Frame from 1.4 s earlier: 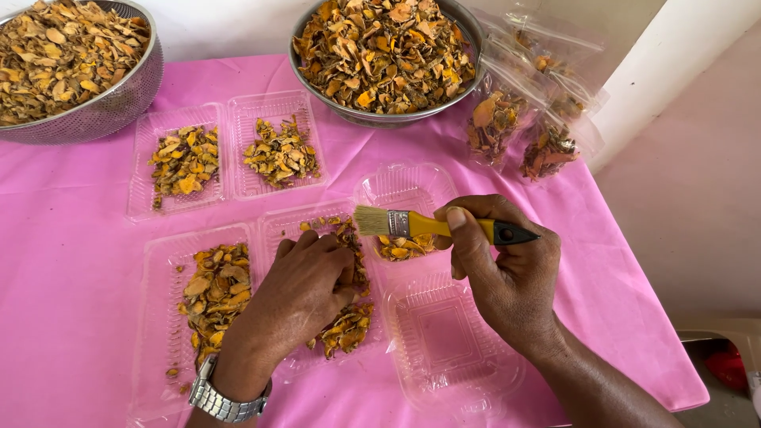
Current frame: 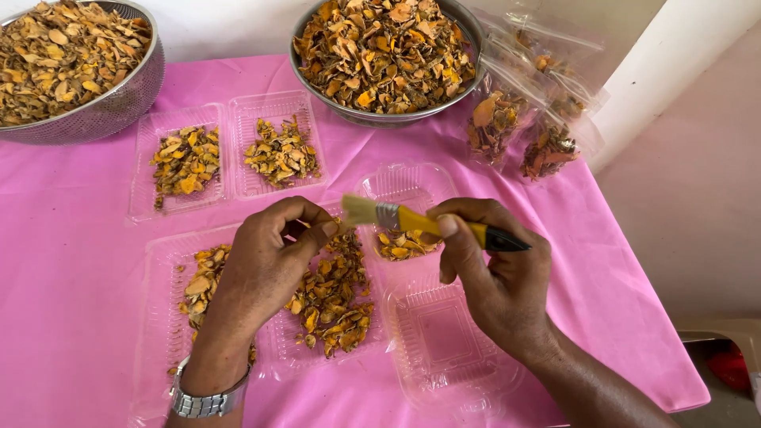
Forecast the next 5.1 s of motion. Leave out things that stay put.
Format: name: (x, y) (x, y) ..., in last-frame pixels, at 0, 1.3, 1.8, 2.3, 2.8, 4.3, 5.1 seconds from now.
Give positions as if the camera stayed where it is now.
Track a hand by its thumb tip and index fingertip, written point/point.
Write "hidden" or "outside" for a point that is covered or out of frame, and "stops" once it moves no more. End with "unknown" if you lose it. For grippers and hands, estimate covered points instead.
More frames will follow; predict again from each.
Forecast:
yellow-handled paintbrush: (434, 225) (440, 222) (420, 240) (452, 213) (454, 212) (446, 222) (440, 226)
small dried turmeric slice: hidden hidden (322, 225) (347, 227) (350, 219) hidden hidden
left hand: (335, 226)/(334, 235) (322, 266)/(323, 275) (318, 232)/(318, 232) (345, 233)/(339, 239) (348, 240)/(357, 225) (323, 259)/(326, 261) (320, 283)/(318, 280)
right hand: (446, 223)/(434, 214) (453, 214)/(438, 210) (432, 240)/(418, 232) (478, 205)/(458, 201) (479, 203)/(461, 201) (461, 210)/(445, 209) (454, 215)/(438, 213)

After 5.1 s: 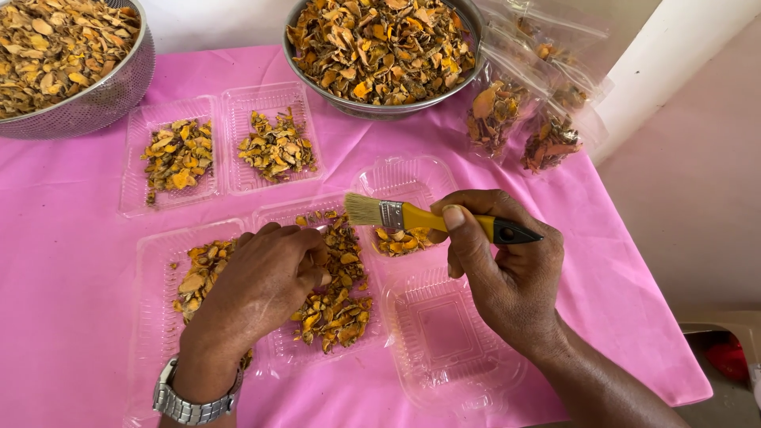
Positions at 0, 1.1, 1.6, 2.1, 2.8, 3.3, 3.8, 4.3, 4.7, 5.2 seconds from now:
yellow-handled paintbrush: (440, 222) (419, 232) (452, 210) (450, 213) (414, 247) (447, 206) (437, 211) (417, 233) (429, 220) (449, 203)
small dried turmeric slice: hidden hidden hidden hidden hidden hidden hidden (326, 219) (342, 222) hidden
left hand: (317, 279)/(316, 277) (315, 227)/(330, 227) (340, 231)/(348, 226) (317, 252)/(321, 249) (326, 219)/(331, 217) (359, 240)/(368, 226) (322, 249)/(327, 243) (320, 227)/(333, 220) (335, 229)/(344, 220) (359, 238)/(359, 209)
right hand: (454, 210)/(437, 208) (430, 233)/(418, 222) (464, 204)/(451, 198) (465, 203)/(450, 199) (414, 239)/(404, 231) (464, 205)/(451, 192) (450, 207)/(437, 200) (427, 232)/(414, 221) (439, 222)/(427, 211) (465, 202)/(453, 190)

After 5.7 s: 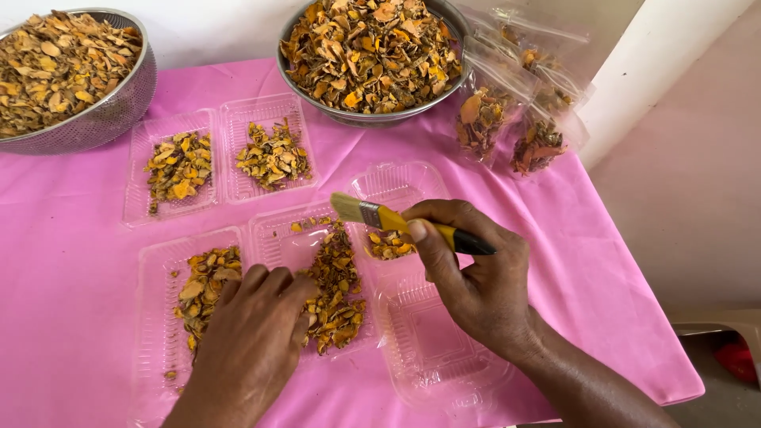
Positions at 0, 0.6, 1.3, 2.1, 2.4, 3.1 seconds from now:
yellow-handled paintbrush: (410, 226) (387, 238) (366, 254) (388, 226) (428, 195) (385, 213)
left hand: (303, 321)/(309, 301) (296, 306)/(301, 296) (305, 315)/(304, 304) (326, 295)/(320, 293) (362, 248)/(360, 248) (314, 328)/(315, 318)
right hand: (416, 227)/(408, 216) (401, 246)/(395, 227) (389, 263)/(379, 247) (414, 228)/(399, 222) (457, 198)/(446, 191) (404, 231)/(392, 213)

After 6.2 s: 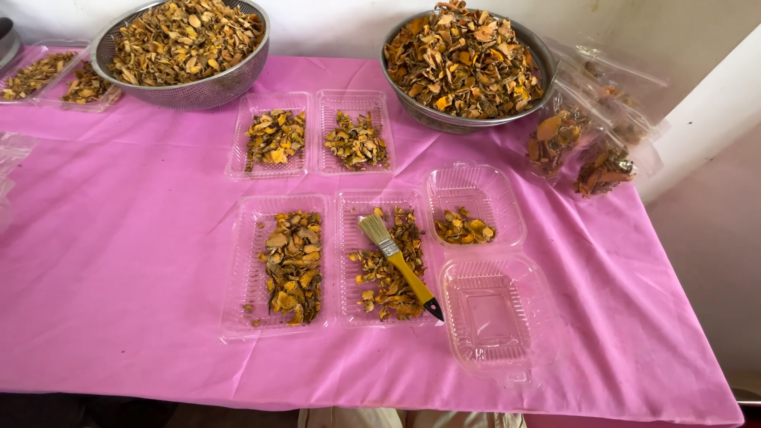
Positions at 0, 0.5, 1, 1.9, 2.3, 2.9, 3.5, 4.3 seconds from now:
clear two-compartment plastic tray of dried turmeric slices: hidden hidden (214, 387) (307, 153) (307, 148) (315, 138) (317, 134) (322, 135)

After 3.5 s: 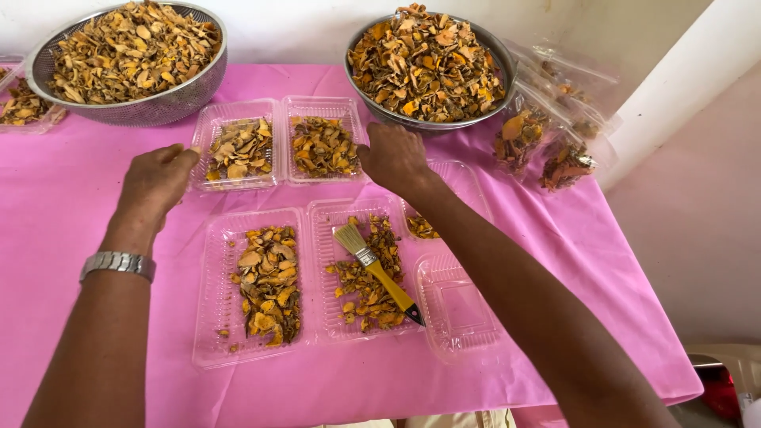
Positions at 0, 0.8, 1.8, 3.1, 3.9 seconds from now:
yellow-handled paintbrush: (378, 271) (369, 261) (466, 211) (457, 235) (458, 229)
left hand: (200, 156)/(185, 149) (340, 238)/(338, 234) (359, 278)/(368, 271) (362, 247)/(367, 236) (379, 268)/(374, 257)
right hand: (359, 148)/(372, 144) (382, 287)/(374, 264) (448, 218)/(440, 212) (452, 240)/(434, 226) (450, 225)/(442, 222)

